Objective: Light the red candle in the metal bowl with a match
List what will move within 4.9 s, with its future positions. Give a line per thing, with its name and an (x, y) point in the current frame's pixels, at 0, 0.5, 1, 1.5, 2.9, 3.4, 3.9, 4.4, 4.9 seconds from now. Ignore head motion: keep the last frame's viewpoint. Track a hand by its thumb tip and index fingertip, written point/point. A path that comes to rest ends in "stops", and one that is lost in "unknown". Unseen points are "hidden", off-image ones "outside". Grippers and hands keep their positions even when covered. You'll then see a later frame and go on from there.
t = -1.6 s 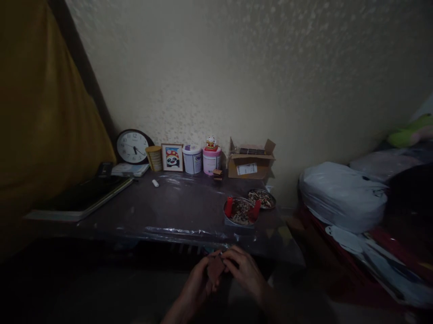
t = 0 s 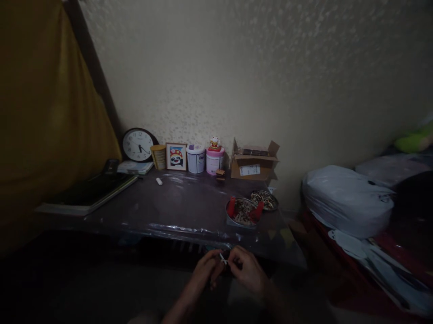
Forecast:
small brown matchbox: (218, 267) (212, 263) (209, 259) (218, 255) (215, 247) (200, 244) (193, 252) stops
wooden matchstick: (225, 262) (228, 249) (228, 248) (227, 247) (231, 237) (246, 227) (248, 217) (249, 207) (243, 200)
left hand: (220, 258)/(223, 254) (212, 250)/(217, 252) (210, 245)/(212, 253) (216, 252)/(218, 243) (215, 242)/(217, 239) (201, 240)/(203, 236) (192, 247)/(197, 242) stops
right hand: (231, 261)/(229, 266) (228, 253)/(230, 256) (212, 268)/(215, 273) (225, 250)/(228, 256) (241, 243)/(236, 242) (252, 230)/(250, 231) unknown

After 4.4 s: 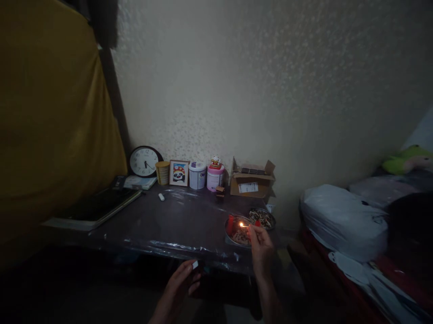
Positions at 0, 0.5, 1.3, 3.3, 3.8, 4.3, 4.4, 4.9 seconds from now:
small brown matchbox: (192, 270) (192, 270) (191, 270) (193, 271) (201, 271) (208, 272) (210, 267) (216, 265)
wooden matchstick: (246, 226) (240, 218) (235, 216) (276, 230) (262, 215) hidden hidden hidden
right hand: (250, 229)/(250, 229) (244, 221)/(245, 222) (239, 218)/(239, 219) (278, 228)/(281, 231) (268, 210)/(268, 214) (224, 259)/(221, 261) (216, 268)/(215, 263) (222, 270)/(220, 267)

